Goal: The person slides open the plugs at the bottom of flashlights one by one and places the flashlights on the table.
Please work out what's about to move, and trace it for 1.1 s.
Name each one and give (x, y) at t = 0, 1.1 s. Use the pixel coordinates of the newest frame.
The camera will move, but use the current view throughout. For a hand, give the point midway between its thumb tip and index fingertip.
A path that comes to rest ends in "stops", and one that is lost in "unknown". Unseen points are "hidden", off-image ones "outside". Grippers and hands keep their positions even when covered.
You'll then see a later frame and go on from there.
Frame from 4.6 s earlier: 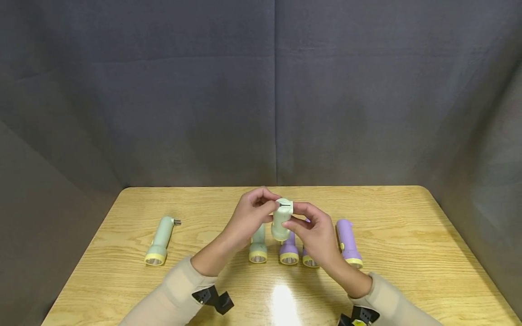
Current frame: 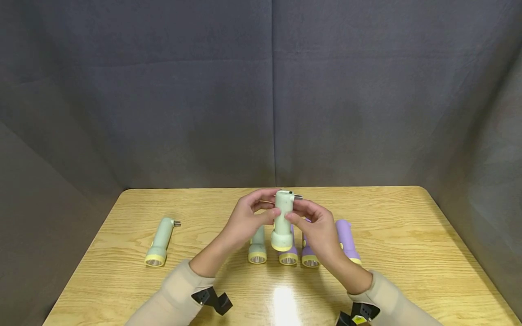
left hand: (280, 199) (273, 189)
right hand: (287, 207) (282, 221)

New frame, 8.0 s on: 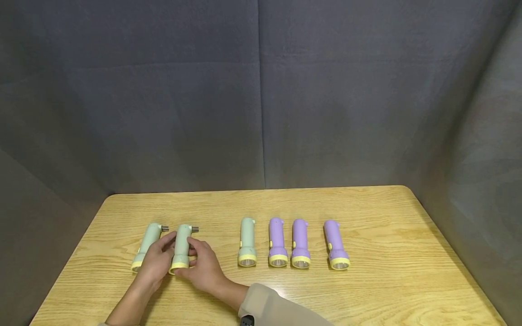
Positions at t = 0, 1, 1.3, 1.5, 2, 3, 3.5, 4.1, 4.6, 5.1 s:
left hand: (181, 235) (181, 234) (182, 234) (182, 233) (181, 230) (195, 222) (216, 218) (233, 222) (240, 222) (244, 222)
right hand: (187, 249) (187, 248) (186, 248) (185, 248) (185, 248) (215, 252) (237, 246) (246, 242) stops

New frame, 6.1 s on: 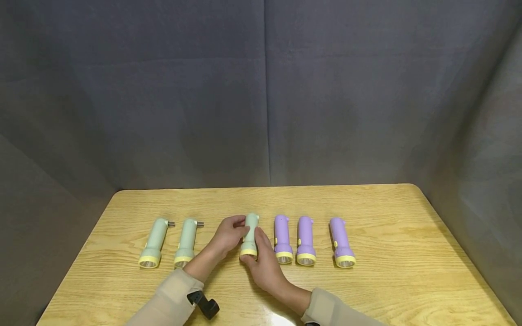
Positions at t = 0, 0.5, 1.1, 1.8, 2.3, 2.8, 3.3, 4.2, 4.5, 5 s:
mint green flashlight with yellow rim: (250, 236) (249, 234) (249, 228) (259, 227) (261, 224) (264, 225) (267, 227) stops
left hand: (250, 218) (248, 217) (249, 211) (257, 208) (259, 205) (262, 205) (265, 209) (267, 211) (267, 209) (266, 207)
right hand: (252, 236) (250, 234) (251, 230) (260, 228) (267, 218) (272, 212) (273, 212) (273, 214) (272, 216) (273, 220)

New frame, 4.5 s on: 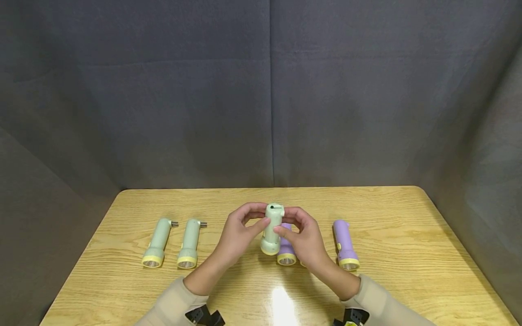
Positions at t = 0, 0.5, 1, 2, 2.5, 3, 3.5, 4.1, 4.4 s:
right hand: (276, 217) (276, 222) (273, 224) (271, 227) (271, 228) (271, 227) (270, 227) (271, 224) (272, 223)

